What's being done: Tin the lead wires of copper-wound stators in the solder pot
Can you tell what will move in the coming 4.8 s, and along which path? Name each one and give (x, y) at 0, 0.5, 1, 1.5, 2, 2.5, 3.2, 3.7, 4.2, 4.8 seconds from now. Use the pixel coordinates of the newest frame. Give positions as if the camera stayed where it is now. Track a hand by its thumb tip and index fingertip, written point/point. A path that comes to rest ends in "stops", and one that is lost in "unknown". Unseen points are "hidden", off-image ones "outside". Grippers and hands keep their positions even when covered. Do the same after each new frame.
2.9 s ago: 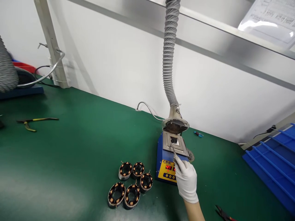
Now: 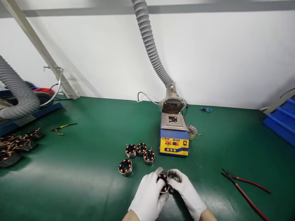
copper-wound stator: (163, 183) (166, 189) (172, 184) (171, 181) (170, 180) (175, 176) (172, 182) (167, 181) stops
left hand: (162, 194)/(165, 185) (172, 199)/(171, 192) (169, 182)/(169, 171) (178, 186)/(181, 175) (170, 166)/(172, 165) (173, 197)/(173, 164) (170, 168)/(170, 168) (165, 164)/(165, 164) (160, 157)/(162, 156) (166, 165)/(166, 161)
right hand: (166, 178)/(166, 173) (175, 172)/(178, 174) (175, 178)/(166, 176) (176, 175)/(168, 171) (173, 175)/(165, 172) (179, 167)/(164, 168) (177, 173)/(165, 177) (169, 183)/(168, 170) unknown

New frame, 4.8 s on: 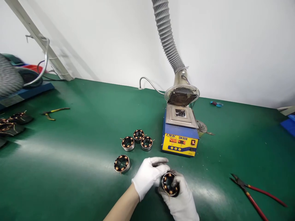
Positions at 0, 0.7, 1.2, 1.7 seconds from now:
left hand: (170, 167)/(168, 161) (163, 160)/(164, 156) (160, 154)/(164, 153) (169, 172)/(171, 175)
right hand: (162, 187)/(169, 182) (161, 186)/(170, 181) (162, 186)/(171, 183) (165, 187)/(172, 175)

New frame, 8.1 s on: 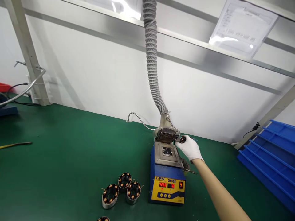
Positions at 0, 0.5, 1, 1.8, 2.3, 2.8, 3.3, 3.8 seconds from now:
copper-wound stator: (181, 139) (189, 147) (196, 179) outside hidden hidden hidden hidden
copper-wound stator: (104, 219) (104, 219) (104, 219) (104, 219) (104, 219) (104, 219) outside outside
right hand: (177, 142)/(180, 138) (192, 146)/(192, 140) (207, 173)/(202, 165) unknown

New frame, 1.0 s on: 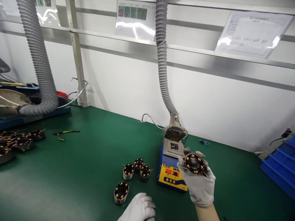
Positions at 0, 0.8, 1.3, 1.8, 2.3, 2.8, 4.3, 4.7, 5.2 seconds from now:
copper-wound stator: (195, 164) (99, 220) hidden hidden hidden hidden hidden hidden hidden
copper-wound stator: (121, 193) (121, 193) (121, 193) (121, 193) (158, 219) (165, 208) (164, 214) (159, 209) (157, 219)
left hand: (156, 218)/(156, 220) outside unknown

